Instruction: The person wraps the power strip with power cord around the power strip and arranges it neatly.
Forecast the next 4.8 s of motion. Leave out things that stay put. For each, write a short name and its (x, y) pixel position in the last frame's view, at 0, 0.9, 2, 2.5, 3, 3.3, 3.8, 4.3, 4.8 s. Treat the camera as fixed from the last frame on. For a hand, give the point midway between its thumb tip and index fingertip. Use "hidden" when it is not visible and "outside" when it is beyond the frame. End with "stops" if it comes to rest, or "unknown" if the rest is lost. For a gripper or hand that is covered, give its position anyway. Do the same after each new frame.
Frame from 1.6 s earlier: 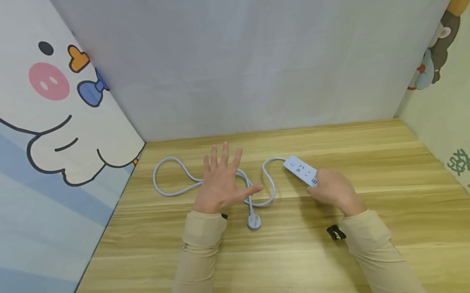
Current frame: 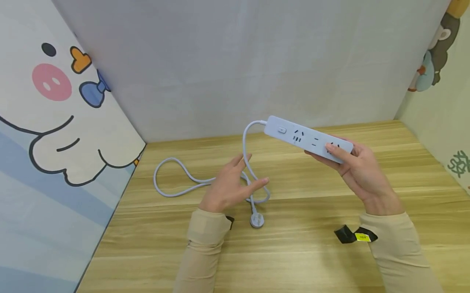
white power strip with cord: (308, 139) (310, 135) (334, 122) (313, 152) (300, 188) (298, 171) (311, 141) (328, 130) (333, 144)
left hand: (254, 165) (267, 168) (295, 194) (275, 186) (258, 167) (256, 161) (277, 172) (279, 177) (260, 190)
right hand: (314, 143) (317, 143) (343, 126) (324, 142) (305, 173) (302, 161) (319, 140) (341, 131) (343, 136)

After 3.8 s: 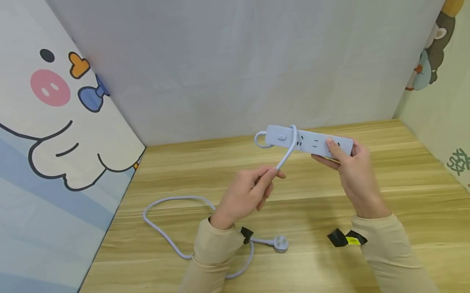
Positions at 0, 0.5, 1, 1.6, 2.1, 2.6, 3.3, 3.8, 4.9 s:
white power strip with cord: (309, 142) (326, 130) (332, 144) (306, 202) (298, 166) (296, 168) (324, 132) (336, 122) (303, 153)
left hand: (276, 173) (279, 178) (260, 191) (246, 173) (263, 171) (267, 169) (281, 185) (267, 189) (252, 155)
right hand: (317, 140) (339, 131) (341, 136) (305, 173) (301, 153) (299, 156) (336, 131) (352, 128) (310, 147)

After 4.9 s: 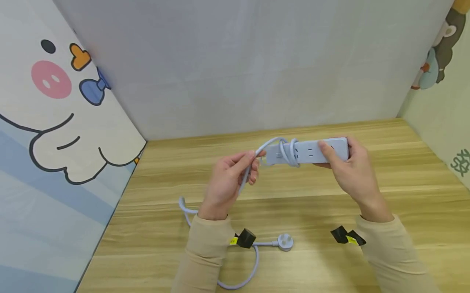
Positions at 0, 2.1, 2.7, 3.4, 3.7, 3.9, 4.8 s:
white power strip with cord: (306, 151) (321, 179) (295, 188) (318, 134) (323, 129) (327, 126) (329, 155)
left hand: (255, 153) (237, 159) (244, 149) (295, 182) (301, 183) (294, 181) (250, 189)
right hand: (314, 145) (325, 155) (293, 176) (331, 135) (338, 131) (343, 130) (339, 140)

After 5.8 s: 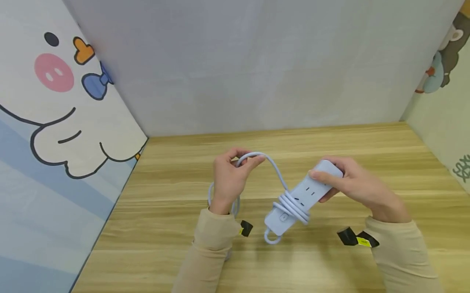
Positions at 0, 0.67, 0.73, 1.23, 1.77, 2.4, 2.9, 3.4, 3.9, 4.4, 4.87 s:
white power strip with cord: (304, 197) (319, 143) (323, 140) (347, 124) (356, 121) (323, 132) (360, 122) (374, 120) (372, 123) (376, 120) (327, 131)
left hand: (256, 157) (295, 174) (295, 175) (289, 181) (287, 175) (267, 164) (292, 179) (284, 177) (260, 209) (275, 206) (336, 205)
right hand: (302, 175) (327, 139) (335, 136) (364, 128) (370, 129) (340, 134) (376, 129) (392, 129) (390, 133) (390, 128) (344, 132)

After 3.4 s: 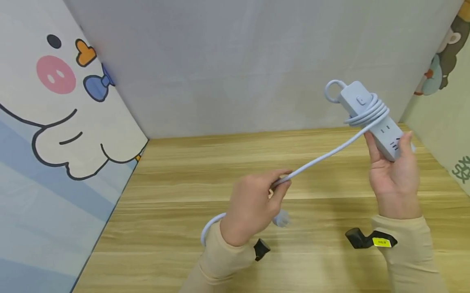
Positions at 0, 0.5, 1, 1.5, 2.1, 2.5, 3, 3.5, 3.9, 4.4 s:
white power strip with cord: (375, 121) (372, 125) (376, 121) (328, 132) (361, 120) (367, 127) (309, 202) (322, 147) (350, 127) (335, 181)
left hand: (285, 178) (262, 209) (277, 207) (337, 205) (291, 185) (244, 176) (240, 153) (291, 180) (319, 198) (267, 188)
right hand: (392, 130) (390, 134) (390, 129) (345, 133) (378, 128) (379, 127) (310, 172) (330, 140) (370, 129) (346, 153)

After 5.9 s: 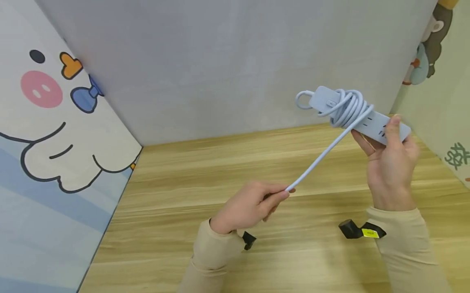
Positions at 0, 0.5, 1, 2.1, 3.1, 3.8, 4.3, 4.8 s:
white power strip with cord: (359, 115) (341, 121) (294, 187) (297, 150) (300, 143) (302, 140) (283, 152) (278, 178)
left hand: (287, 192) (269, 188) (241, 167) (266, 168) (270, 169) (282, 178) (263, 179) (259, 197)

